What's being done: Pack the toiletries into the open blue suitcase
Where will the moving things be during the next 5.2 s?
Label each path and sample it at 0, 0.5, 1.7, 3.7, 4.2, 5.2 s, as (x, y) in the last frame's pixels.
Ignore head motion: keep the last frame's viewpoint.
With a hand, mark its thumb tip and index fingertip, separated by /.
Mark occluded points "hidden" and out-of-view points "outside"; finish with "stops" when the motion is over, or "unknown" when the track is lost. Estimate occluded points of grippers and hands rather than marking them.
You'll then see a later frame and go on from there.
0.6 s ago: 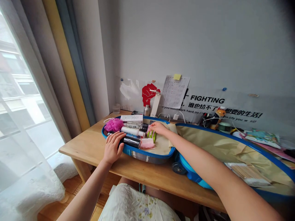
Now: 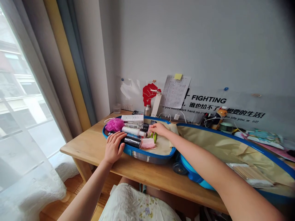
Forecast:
pack of cotton swabs: (250, 175) (250, 175) (250, 175) (230, 149) (152, 129) (152, 133)
right hand: (149, 130)/(149, 131) (149, 127)/(149, 130) (149, 132)/(149, 131) (228, 153)/(226, 143) (154, 136)/(152, 129) (220, 148)/(219, 148)

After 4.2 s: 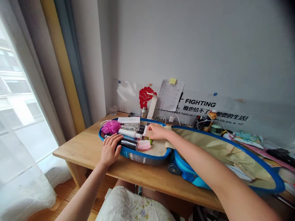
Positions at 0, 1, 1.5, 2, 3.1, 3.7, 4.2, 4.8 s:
blue suitcase: (181, 153) (181, 153) (181, 153) (181, 153) (181, 153) (181, 153) (181, 152) (165, 148)
small blue and white box: (239, 173) (239, 173) (225, 169) (218, 152) (147, 133) stops
left hand: (120, 144)/(123, 137) (120, 144)/(123, 137) (120, 144)/(123, 137) (120, 144)/(123, 137) (120, 144)/(123, 136) (125, 146)/(128, 137) (141, 154)/(146, 153) (121, 148)/(125, 148)
right hand: (150, 138)/(148, 131) (210, 148)/(209, 148) (218, 167)/(225, 160) (216, 150)/(217, 141) (148, 140)/(145, 132) (201, 154)/(195, 149) (214, 180)/(213, 178) (188, 169)/(188, 171)

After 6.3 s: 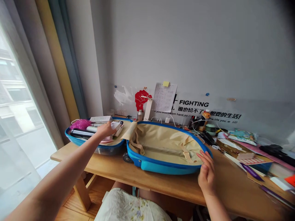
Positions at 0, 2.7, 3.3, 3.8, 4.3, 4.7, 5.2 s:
small blue and white box: (113, 126) (185, 158) (181, 158) stops
long white box: (101, 120) (101, 120) (101, 120) (104, 120) (106, 119) (119, 108) (168, 144)
left hand: (116, 130)/(111, 123) (180, 163)/(185, 153) (146, 133)/(150, 128) (99, 121)/(103, 116) (102, 121)/(104, 117) (117, 112)/(117, 104) (160, 152)/(166, 140)
right hand: (204, 166)/(196, 155) (266, 211)/(264, 198) (202, 165)/(192, 154) stops

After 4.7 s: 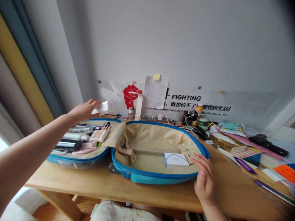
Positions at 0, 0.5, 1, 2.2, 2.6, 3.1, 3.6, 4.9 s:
long white box: (99, 109) (161, 156) (153, 158) (150, 168) (151, 187) stops
glossy black bottle: (66, 145) (66, 145) (66, 145) (66, 145) (66, 145) (66, 145) (56, 147) (153, 164)
left hand: (99, 113)/(100, 103) (153, 158)/(160, 142) (148, 157)/(154, 144) (145, 161)/(150, 150) (149, 155)/(154, 141) (62, 141)/(76, 133) (67, 142)/(74, 130) (147, 169)/(150, 156)

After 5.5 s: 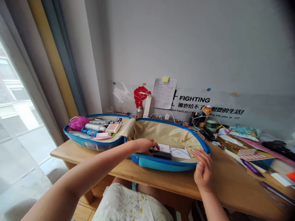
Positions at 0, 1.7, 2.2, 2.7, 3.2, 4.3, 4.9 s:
pack of cotton swabs: (113, 128) (113, 128) (154, 122) (185, 153) (187, 155) (181, 154) (181, 154)
left hand: (151, 158)/(158, 150) (121, 129)/(113, 122) (154, 131)/(151, 118) (180, 162)/(181, 148) (183, 163)/(183, 146) (93, 130)/(97, 125) (97, 131)/(102, 126)

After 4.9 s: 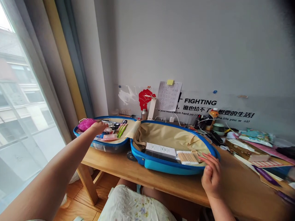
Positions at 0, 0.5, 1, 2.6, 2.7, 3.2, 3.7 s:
slim white bottle: (104, 129) (140, 121) (157, 139) (155, 141) stops
clear silvery tube: (105, 124) (105, 124) (105, 124) (105, 124) (106, 124) (107, 125) (138, 116)
left hand: (103, 132)/(108, 128) (137, 125)/(140, 119) (155, 142)/(159, 138) (123, 122)/(123, 118) (114, 125)/(116, 119) (109, 127)/(110, 123) (136, 119)/(139, 112)

